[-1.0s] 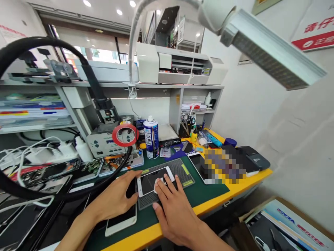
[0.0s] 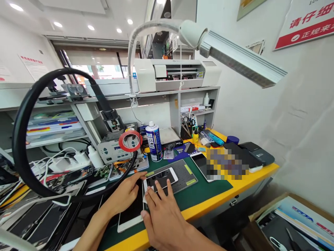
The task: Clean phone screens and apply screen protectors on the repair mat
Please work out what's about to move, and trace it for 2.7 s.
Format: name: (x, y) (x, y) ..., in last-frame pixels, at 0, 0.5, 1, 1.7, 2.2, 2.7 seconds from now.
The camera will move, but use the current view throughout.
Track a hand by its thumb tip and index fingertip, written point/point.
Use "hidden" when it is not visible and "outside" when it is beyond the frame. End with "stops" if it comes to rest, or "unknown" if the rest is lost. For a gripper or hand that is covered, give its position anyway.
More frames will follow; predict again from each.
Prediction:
small white cleaning wipe: (146, 197) (152, 189) (158, 182) (175, 181) (175, 185) (178, 168)
left hand: (135, 186)/(147, 172) (137, 180)/(146, 169) (149, 186)/(148, 172) (149, 190)/(149, 174) stops
right hand: (143, 213)/(143, 193) (136, 197)/(140, 181) (153, 187)/(156, 173) (175, 186)/(172, 172) (178, 186)/(173, 180) (183, 168)/(177, 168)

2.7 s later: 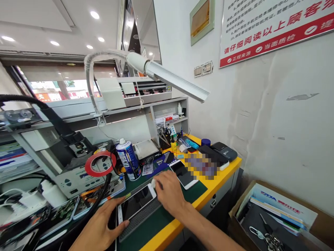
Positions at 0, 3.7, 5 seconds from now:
right hand: (159, 182)/(154, 183) (140, 201)/(137, 191) (123, 212)/(128, 197)

